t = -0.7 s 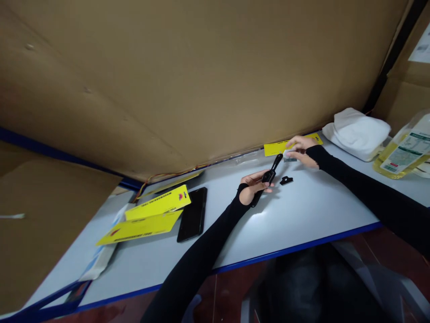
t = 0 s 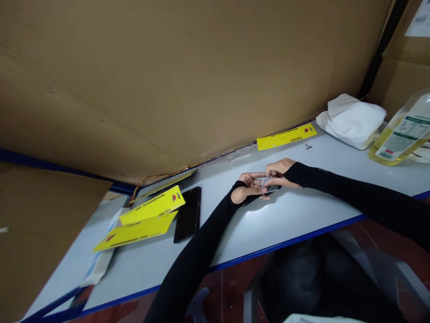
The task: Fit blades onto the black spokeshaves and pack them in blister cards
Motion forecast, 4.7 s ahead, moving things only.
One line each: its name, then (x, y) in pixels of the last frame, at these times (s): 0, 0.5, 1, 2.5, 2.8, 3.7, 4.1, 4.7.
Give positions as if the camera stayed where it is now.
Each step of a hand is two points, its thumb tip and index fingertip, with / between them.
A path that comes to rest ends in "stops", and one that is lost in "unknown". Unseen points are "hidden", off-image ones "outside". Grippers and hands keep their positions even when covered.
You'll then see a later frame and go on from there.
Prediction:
black spokeshave: (262, 191) (266, 194) (264, 175) (252, 174) (257, 175) (265, 179) stops
small steel blade: (267, 181) (270, 188) (265, 171) (252, 172) (258, 172) hidden hidden hidden
small black blade cap: hidden hidden hidden (281, 174) (281, 163) (267, 175) stops
small silver screw: (308, 146) (308, 146) (308, 146) (308, 146) (308, 146) (308, 146) (301, 145) (289, 144)
left hand: (269, 193)/(274, 179) (264, 196)/(273, 186) (264, 173)/(266, 167) (251, 166)/(254, 175) (256, 168)/(260, 174) (267, 173)/(271, 175) (263, 171)/(268, 175) (262, 171)/(267, 172)
right hand: (264, 185)/(270, 180) (271, 189)/(273, 186) (264, 170)/(268, 171) (280, 171)/(278, 168) (281, 162)/(280, 162) (267, 174)/(263, 165) unknown

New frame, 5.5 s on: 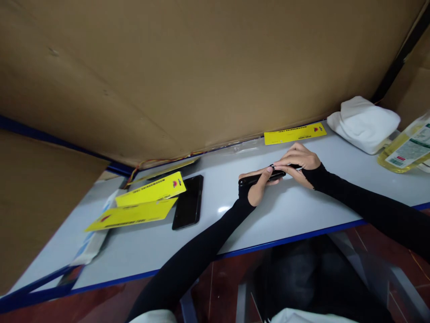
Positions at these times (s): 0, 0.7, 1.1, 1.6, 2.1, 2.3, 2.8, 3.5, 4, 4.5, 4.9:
left hand: (274, 166)/(276, 167) (276, 171)/(276, 168) (274, 171)/(276, 169) (273, 171)/(275, 169) (275, 170)/(276, 168) (276, 171)/(277, 169) (273, 167)/(276, 169) (272, 168)/(276, 169) (278, 171)/(280, 174) (281, 175)/(279, 176) (275, 169)/(277, 171)
right hand: (275, 167)/(271, 168) (275, 168)/(278, 171) (277, 170)/(273, 164) (270, 174)/(283, 175) (273, 164)/(289, 178) (272, 165)/(285, 180) (270, 169)/(275, 165) (278, 169)/(277, 171) (285, 168)/(280, 176) (283, 176)/(282, 180) (281, 172)/(282, 172)

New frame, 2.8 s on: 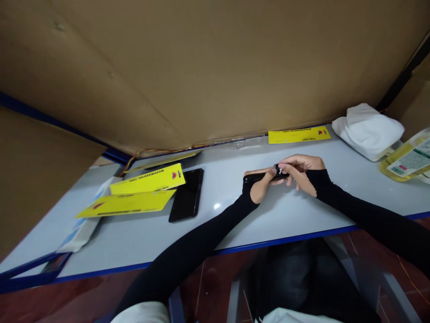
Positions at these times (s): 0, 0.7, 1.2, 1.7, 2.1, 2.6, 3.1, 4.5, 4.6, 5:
left hand: (278, 167)/(279, 169) (277, 167)/(279, 169) (283, 171)/(283, 174) (284, 175)/(282, 176) (280, 169)/(281, 171) (281, 169)/(283, 171) (282, 173)/(282, 172) (273, 164)/(276, 168) stops
right hand: (276, 168)/(280, 165) (283, 169)/(281, 170) (290, 169)/(283, 177) (286, 176)/(285, 180) (286, 172)/(287, 172) (287, 170)/(281, 170) (282, 174)/(287, 177) (286, 177)/(287, 175) (285, 177)/(281, 169) (282, 179)/(283, 171)

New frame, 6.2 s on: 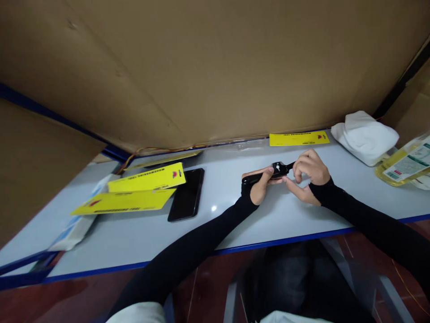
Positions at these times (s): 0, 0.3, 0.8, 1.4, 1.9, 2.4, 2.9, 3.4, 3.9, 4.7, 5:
black spokeshave: (277, 172) (277, 173) (277, 173) (276, 174) (280, 178) (284, 175) (289, 161) (289, 162) (288, 160) (291, 164) (285, 162)
small black blade cap: (278, 167) (279, 168) (279, 168) (278, 170) (282, 171) (287, 171) hidden hidden hidden hidden hidden
small silver screw: (279, 168) (281, 169) (279, 168) (278, 169) (283, 172) (287, 172) hidden hidden hidden hidden hidden
clear plastic blister: (251, 144) (251, 144) (251, 144) (251, 144) (251, 144) (251, 144) (246, 147) (278, 174) (283, 163) (276, 172) (278, 173)
left hand: (275, 166)/(277, 168) (276, 166)/(278, 169) (274, 166)/(278, 169) (277, 167)/(279, 168) (283, 172)/(285, 172) (282, 170)/(286, 173) (232, 156)/(237, 152) (272, 168)/(271, 172) (277, 171)/(271, 155) (273, 179)/(276, 164) (282, 175)/(275, 163)
right hand: (287, 178)/(294, 181) (287, 178)/(290, 177) (287, 177)/(294, 180) (287, 171)/(275, 164) (283, 178)/(284, 173) (280, 179)/(282, 167) (288, 157)/(294, 159) (289, 163)/(293, 161) (285, 163)/(294, 163) (286, 164)/(295, 162) (291, 170)/(283, 162)

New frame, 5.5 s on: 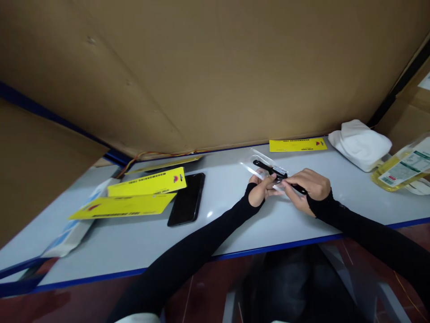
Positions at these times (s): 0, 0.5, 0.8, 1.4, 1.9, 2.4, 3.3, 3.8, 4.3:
black spokeshave: (279, 177) (274, 182) (272, 185) (274, 191) (252, 206) (246, 211) (247, 214) (257, 212) (252, 223)
clear plastic blister: (275, 178) (271, 183) (271, 188) (273, 194) (245, 210) (240, 216) (241, 220) (242, 221) (250, 232)
yellow backing card: (298, 144) (298, 144) (294, 145) (305, 153) (311, 165) (319, 168) (310, 174) (296, 186) (274, 181)
left hand: (279, 174)/(269, 171) (277, 174)/(271, 170) (277, 177)/(274, 173) (281, 184)/(278, 180) (263, 207)/(264, 202) (255, 215)/(260, 209) (257, 218)/(262, 212) (276, 201)/(271, 203) (271, 170)/(277, 182)
right hand: (284, 184)/(282, 185) (291, 173)/(293, 177) (301, 152)/(302, 140) (305, 158)/(309, 146) (303, 154)/(319, 158) (304, 163)/(316, 163) (300, 167)/(309, 167) (276, 178)/(282, 176) (285, 161)/(292, 152)

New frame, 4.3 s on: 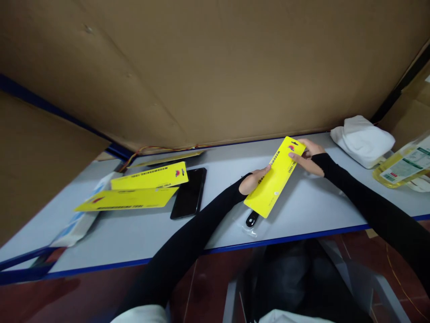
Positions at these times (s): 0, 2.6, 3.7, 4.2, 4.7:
yellow backing card: (275, 177) (276, 158) (221, 150) stops
yellow backing card: (171, 158) (170, 159) (282, 201) (313, 155) (298, 139)
black spokeshave: hidden hidden hidden (280, 206) (275, 191)
clear plastic blister: hidden hidden hidden (271, 215) (272, 198)
left hand: (273, 166)/(278, 178) (197, 162)/(195, 154) (291, 198)/(293, 188) (285, 206)/(297, 190) (280, 189)/(284, 168)
right hand: (286, 157)/(293, 148) (292, 151)/(304, 152) (293, 158)/(292, 162) (335, 129)/(333, 134) (319, 127)/(330, 123)

